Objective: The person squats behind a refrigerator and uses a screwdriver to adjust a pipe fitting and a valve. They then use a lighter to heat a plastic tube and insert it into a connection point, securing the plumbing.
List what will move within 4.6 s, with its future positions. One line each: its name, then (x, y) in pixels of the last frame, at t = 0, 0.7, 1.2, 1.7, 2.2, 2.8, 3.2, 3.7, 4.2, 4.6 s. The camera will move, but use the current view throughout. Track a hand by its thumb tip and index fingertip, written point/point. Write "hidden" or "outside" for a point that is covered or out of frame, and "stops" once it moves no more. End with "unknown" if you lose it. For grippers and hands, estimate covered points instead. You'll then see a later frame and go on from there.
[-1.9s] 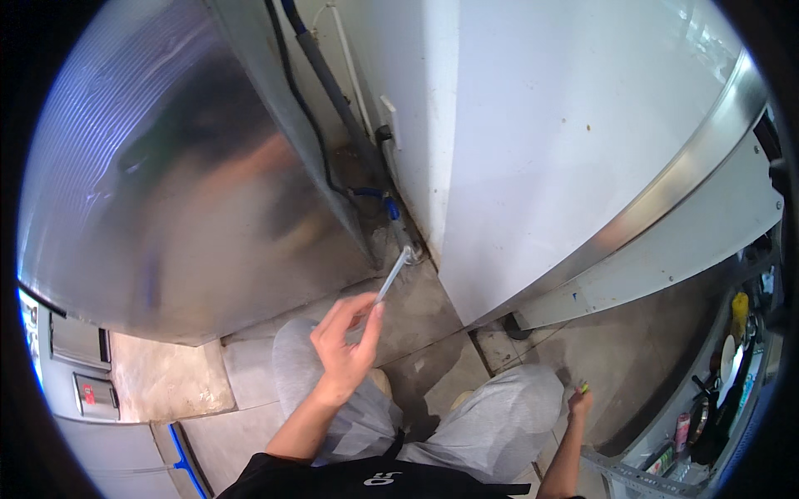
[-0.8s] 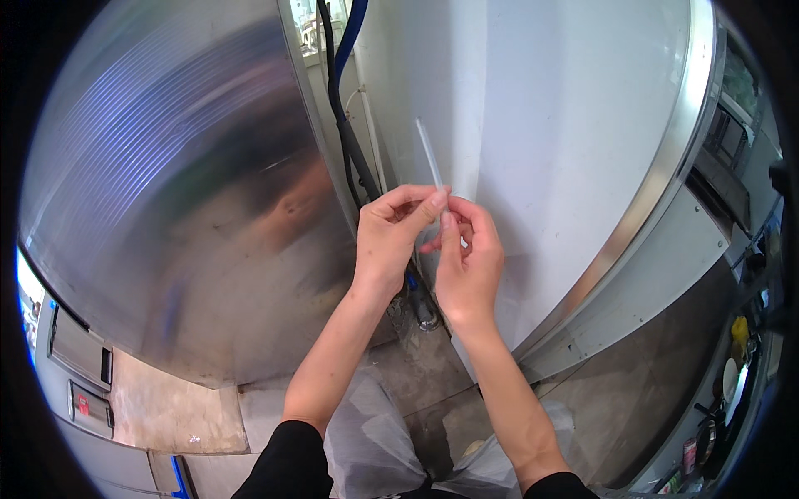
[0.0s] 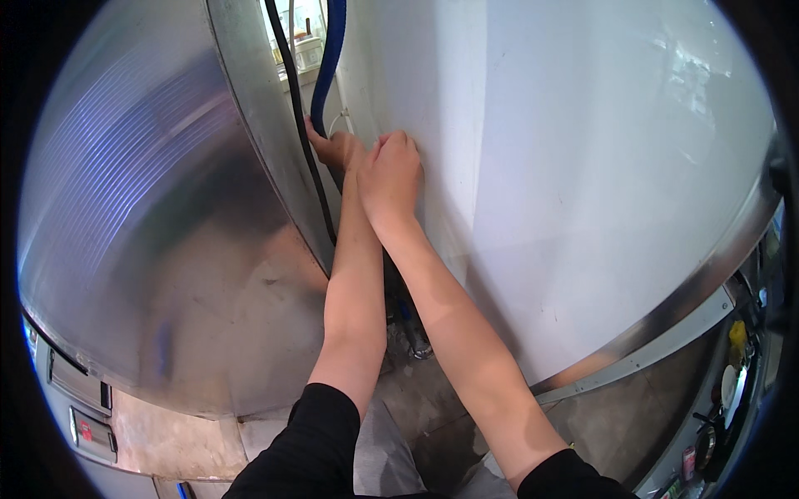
translucent plastic stick: (384, 159) (358, 135) (357, 133) (357, 132) (356, 134) (357, 135) (356, 133) (356, 133) (397, 265) (430, 363)
blue hose with grey sleeve: (327, 140) (327, 137) (326, 137) (325, 137) (326, 138) (326, 137) (326, 136) (329, 137) (330, 142) (349, 129)
left hand: (331, 140)/(306, 120) (329, 140)/(313, 117) (328, 141)/(313, 119) (328, 141)/(313, 120) (329, 142)/(313, 120) (329, 141)/(313, 118) (328, 141)/(312, 118) (330, 141)/(315, 117) (330, 147)/(315, 122) (342, 137)/(333, 102)
right hand: (379, 146)/(383, 144) (367, 142)/(366, 142) (358, 147)/(360, 145) (358, 139)/(364, 142) (358, 140)/(360, 141) (357, 142)/(358, 140) (356, 143)/(355, 144) (357, 144)/(355, 145) (371, 170)/(375, 173) (439, 371)/(439, 374)

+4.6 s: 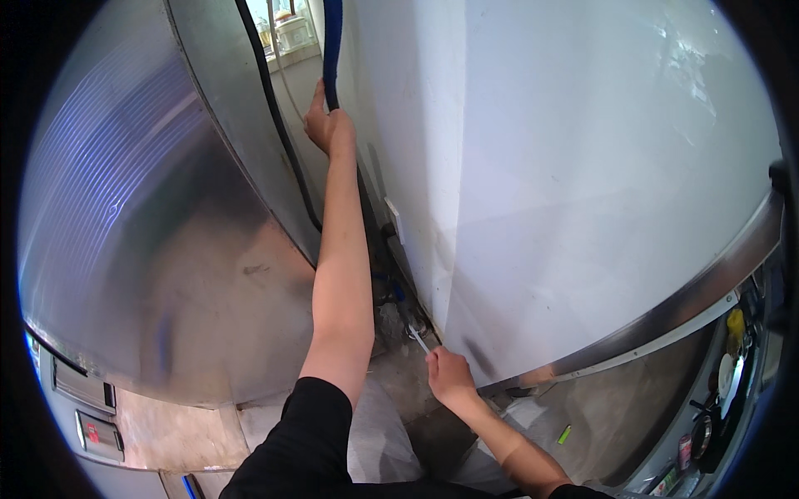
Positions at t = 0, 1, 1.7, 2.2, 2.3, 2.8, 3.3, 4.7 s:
translucent plastic stick: (423, 346) (437, 366) (424, 361) (420, 361) (419, 356) (408, 338) (409, 325) (407, 319)
blue hose with grey sleeve: (333, 107) (366, 174) (363, 172) (363, 177) (364, 175) (368, 191) (369, 197) (369, 199)
left hand: (326, 116)/(316, 81) (351, 105)/(337, 61) (346, 87)/(343, 69) (344, 92)/(343, 73) (346, 93)/(344, 72) (360, 90)/(341, 67) stops
right hand: (432, 354)/(433, 357) (444, 371)/(447, 375) (437, 368)/(436, 373) (432, 367)/(429, 372) (430, 359)/(428, 364) (412, 338)/(423, 335) (412, 324)/(417, 319) (409, 325)/(416, 327)

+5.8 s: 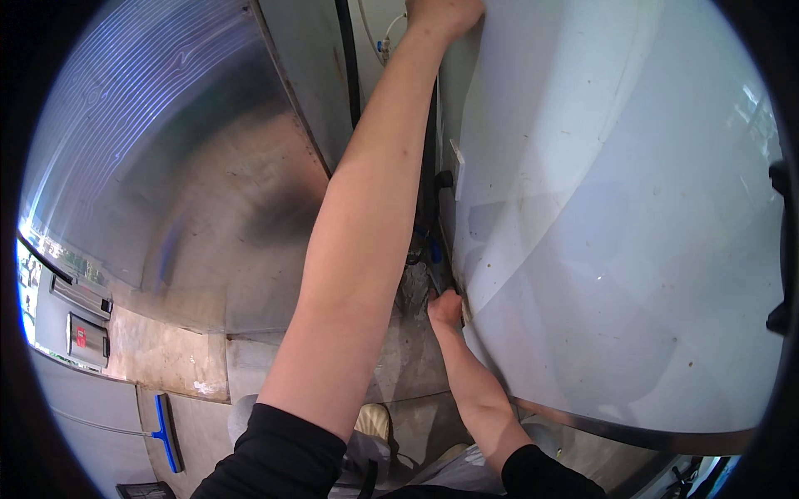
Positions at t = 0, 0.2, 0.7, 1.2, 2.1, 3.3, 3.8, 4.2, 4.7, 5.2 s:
translucent plastic stick: (433, 283) (434, 292) (436, 370) (450, 385) (455, 387) (452, 389) stops
blue hose with grey sleeve: (431, 137) (432, 136) (429, 99) (432, 103) (429, 143) (429, 142) (429, 143) (429, 141) (431, 107) (431, 107)
left hand: (466, 0)/outside (467, 2)/outside (451, 12)/outside (453, 9)/outside (461, 5)/outside (460, 3)/outside (459, 7)/outside (461, 6)/outside (461, 11)/outside (458, 14)/outside
right hand: (434, 291)/(445, 296) (434, 294)/(449, 296) (435, 380)/(444, 375) (445, 400)/(443, 398) (453, 404)/(447, 400) (449, 405)/(442, 401) stops

